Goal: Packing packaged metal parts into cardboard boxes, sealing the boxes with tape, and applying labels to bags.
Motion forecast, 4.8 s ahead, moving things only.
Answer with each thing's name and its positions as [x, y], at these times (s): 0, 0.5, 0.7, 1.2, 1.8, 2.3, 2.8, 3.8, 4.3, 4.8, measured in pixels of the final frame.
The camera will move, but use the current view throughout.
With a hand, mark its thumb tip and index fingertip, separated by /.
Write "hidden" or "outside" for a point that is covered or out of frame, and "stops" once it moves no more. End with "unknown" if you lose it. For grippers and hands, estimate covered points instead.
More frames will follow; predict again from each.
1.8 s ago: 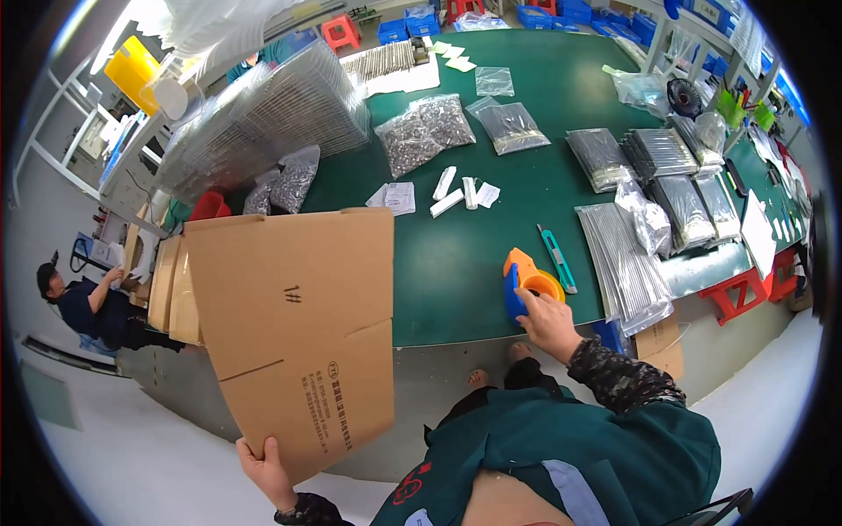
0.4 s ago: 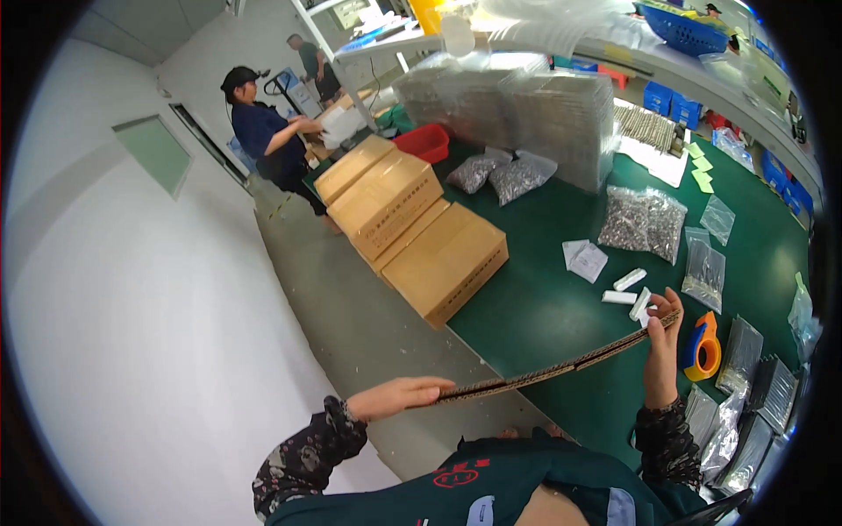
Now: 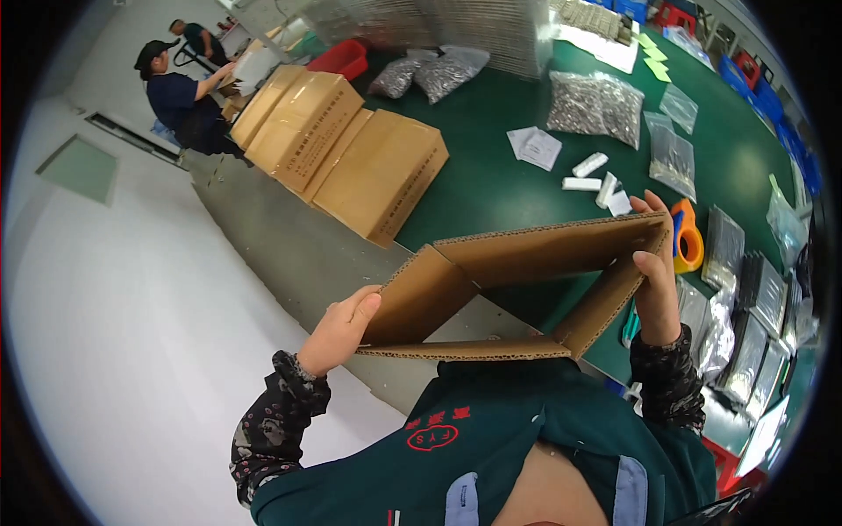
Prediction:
brown cardboard box: [513, 287] [548, 281] [549, 268] [541, 272] [538, 269] [536, 264] [529, 273] [547, 262] [538, 265] [531, 253]
orange and blue tape dispenser: [684, 238] [684, 238] [684, 238] [684, 238] [684, 238] [684, 238] [684, 238] [686, 240] [678, 192] [587, 235]
left hand: [381, 304]/[381, 292] [439, 278]/[435, 239] [486, 296]/[496, 261] [543, 335]/[585, 301] [516, 247]/[550, 227] [530, 325]/[528, 244] [470, 271]/[470, 235] [540, 231]/[531, 195] [541, 226]/[531, 192] [540, 220]/[547, 216]
right hand: [644, 254]/[646, 195] [643, 240]/[625, 172] [625, 212]/[652, 158] [605, 220]/[632, 170] [546, 295]/[568, 292] [564, 276]/[577, 261] [570, 217]/[582, 176] [665, 233]/[693, 225] [696, 228]/[698, 163] [628, 272]/[587, 219]

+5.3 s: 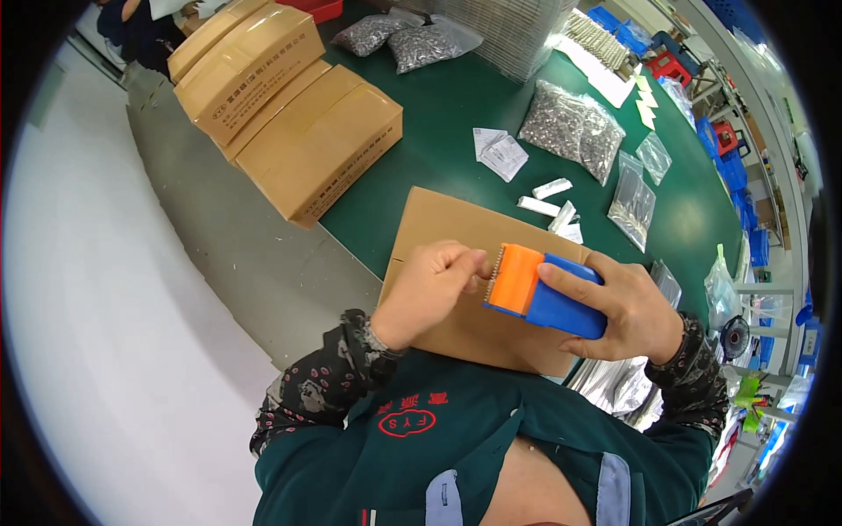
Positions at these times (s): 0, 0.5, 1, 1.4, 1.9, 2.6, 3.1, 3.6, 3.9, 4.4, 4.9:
brown cardboard box: [480, 283] [463, 283] [477, 289] [489, 291] [457, 288] [524, 270] [524, 270] [471, 261] [459, 267] [485, 257] [485, 257]
orange and blue tape dispenser: [546, 292] [477, 286] [472, 284] [606, 316] [616, 320] [639, 334] [618, 350] [602, 344] [595, 353] [600, 388] [552, 417]
left hand: [477, 252]/[481, 279] [401, 252]/[399, 267] [430, 254]/[414, 242] [413, 255]/[404, 243] [386, 246]/[381, 245] [550, 243]/[552, 226] [580, 197]/[570, 199] [529, 163]/[524, 157] [509, 164]/[508, 134] [577, 326]/[572, 323] [491, 160]/[482, 165]
right hand: [573, 336]/[547, 268] [515, 327]/[474, 269] [504, 321]/[472, 267] [625, 354]/[604, 305] [580, 356]/[574, 318] [606, 366]/[641, 325] [583, 392]/[622, 347] [581, 382]/[608, 336] [553, 366]/[562, 329] [560, 417]/[600, 381] [520, 445]/[558, 407]

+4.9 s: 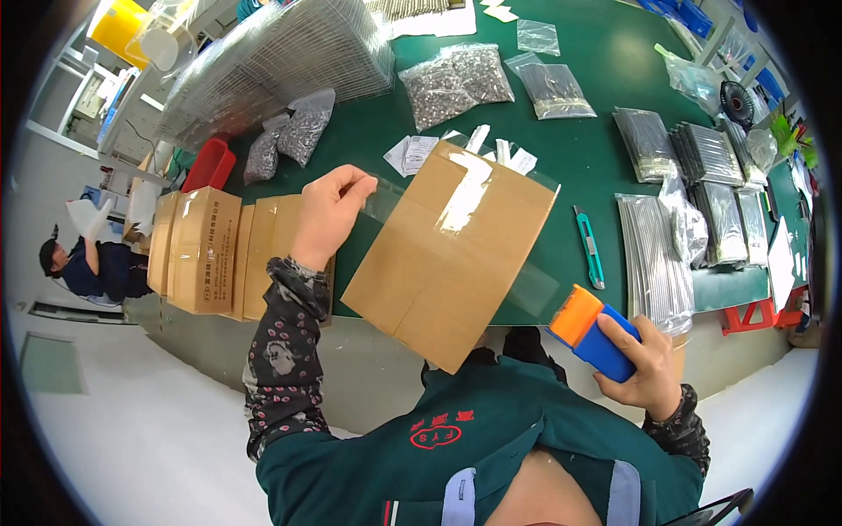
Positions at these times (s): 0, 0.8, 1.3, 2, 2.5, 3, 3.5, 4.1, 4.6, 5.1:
brown cardboard box: [447, 254] [447, 254] [447, 254] [447, 254] [443, 239] [437, 254] [454, 271] [458, 286] [456, 276] [423, 277]
orange and blue tape dispenser: [595, 334] [551, 332] [509, 389] [507, 396] [553, 329] [595, 169] stops
left hand: [378, 185]/[377, 193] [341, 215]/[340, 202] [465, 338]/[466, 338] [350, 277]/[347, 269] [337, 272]/[345, 265] [362, 192]/[358, 179] [462, 174]/[456, 171] [462, 179]/[459, 178] [431, 150]/[429, 153] [442, 363]/[444, 360]
right hand: [600, 374]/[599, 320] [565, 367]/[555, 322] [522, 422]/[512, 393] [524, 431]/[514, 382] [536, 342]/[542, 305] [589, 206]/[584, 187] [528, 230]/[516, 213] [534, 258]/[521, 244] [485, 186]/[466, 160] [429, 158]/[417, 157]

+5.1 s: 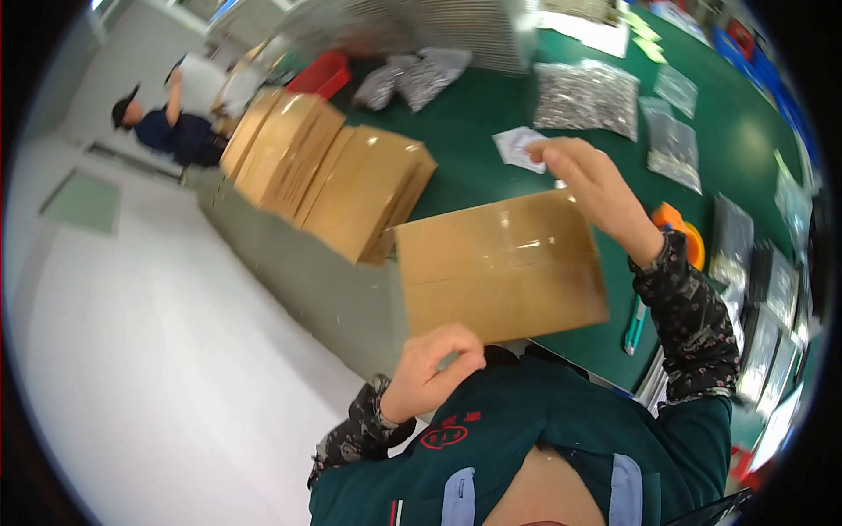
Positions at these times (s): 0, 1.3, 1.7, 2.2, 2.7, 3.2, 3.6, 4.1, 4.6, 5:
brown cardboard box: [497, 270] [489, 275] [522, 258] [457, 192] [510, 255] [487, 242] stops
orange and blue tape dispenser: [679, 237] [679, 237] [679, 237] [679, 237] [679, 237] [679, 237] [679, 237] [679, 237] [674, 246] [697, 200]
teal utility knife: [635, 325] [635, 325] [635, 325] [635, 325] [635, 325] [635, 325] [635, 325] [635, 325] [640, 314] [641, 283]
left hand: [475, 354]/[478, 352] [421, 277]/[400, 246] [434, 302]/[446, 288] [401, 309]/[383, 250] [457, 359]/[454, 321] [435, 349]/[423, 352] [474, 346]/[463, 354] [548, 357]/[550, 356] [611, 355]/[630, 334] [623, 336]/[641, 312]
right hand: [549, 163]/[537, 155] [423, 189]/[427, 192] [577, 148]/[576, 135] [654, 184]/[634, 158] [621, 247]/[606, 235] [572, 298]/[566, 294] [595, 400]/[594, 390] [649, 345]/[650, 333] [667, 281]/[682, 269] [690, 231]/[699, 230]

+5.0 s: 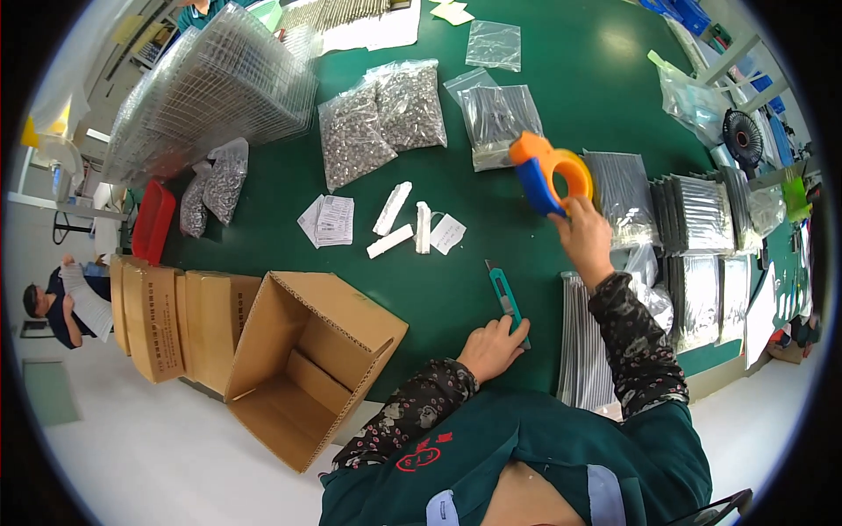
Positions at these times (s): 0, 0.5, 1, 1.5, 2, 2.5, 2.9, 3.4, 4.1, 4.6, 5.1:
brown cardboard box: [312, 366] [312, 366] [312, 366] [312, 366] [312, 366] [312, 366] [312, 366] [312, 366] [216, 324] [191, 297] [197, 298]
orange and blue tape dispenser: [550, 175] [549, 123] stops
teal utility knife: [508, 302] [515, 266] [471, 184] stops
left hand: [517, 351]/[526, 322] [526, 319]/[531, 287] [514, 294]/[515, 270] [521, 347]/[526, 338] [655, 306]/[665, 288] [668, 270]/[653, 241] [595, 381]/[616, 359] [286, 448]/[267, 435] [244, 466]/[204, 414] [216, 399]/[193, 393] [282, 397]/[257, 391]
right hand: [552, 215]/[565, 208] [559, 176]/[571, 150] [622, 357]/[627, 346] [689, 322]/[677, 334] [684, 323]/[676, 332] [683, 330]/[676, 334] [690, 355]/[690, 352] [477, 371]/[467, 323] [280, 230]/[283, 198] [151, 261]/[179, 225] [368, 330]/[371, 310]

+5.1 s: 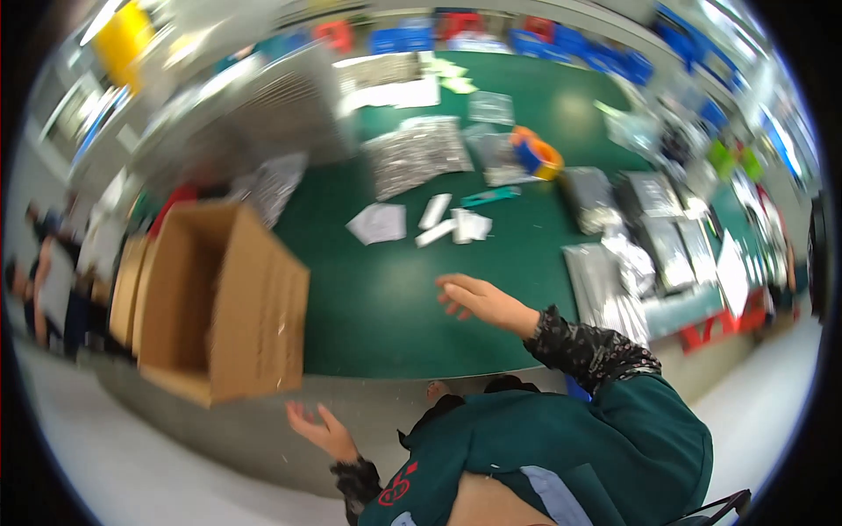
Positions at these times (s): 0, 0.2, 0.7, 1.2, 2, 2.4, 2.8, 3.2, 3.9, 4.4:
flat plastic pack of metal rods: [667, 254] [667, 254] [667, 254] [653, 261] [662, 303] [670, 326] [509, 328] [391, 349] [397, 313] [397, 313]
left hand: [321, 409]/[291, 403] [403, 376]/[387, 354] [644, 251]/[641, 234] [640, 239]/[632, 241] [651, 281]/[644, 283] [645, 350]/[638, 340] [515, 378]/[500, 373] [412, 386]/[416, 390] [491, 303]/[490, 310] [525, 321]/[518, 305]
right hand: [452, 286]/[442, 283] [611, 288]/[596, 292] [668, 309]/[657, 308] [665, 306]/[654, 306] [677, 320]/[663, 317] [691, 313]/[679, 313] [517, 292]/[529, 291] [376, 319]/[392, 305] [660, 272]/[662, 270] [693, 191]/[698, 193]

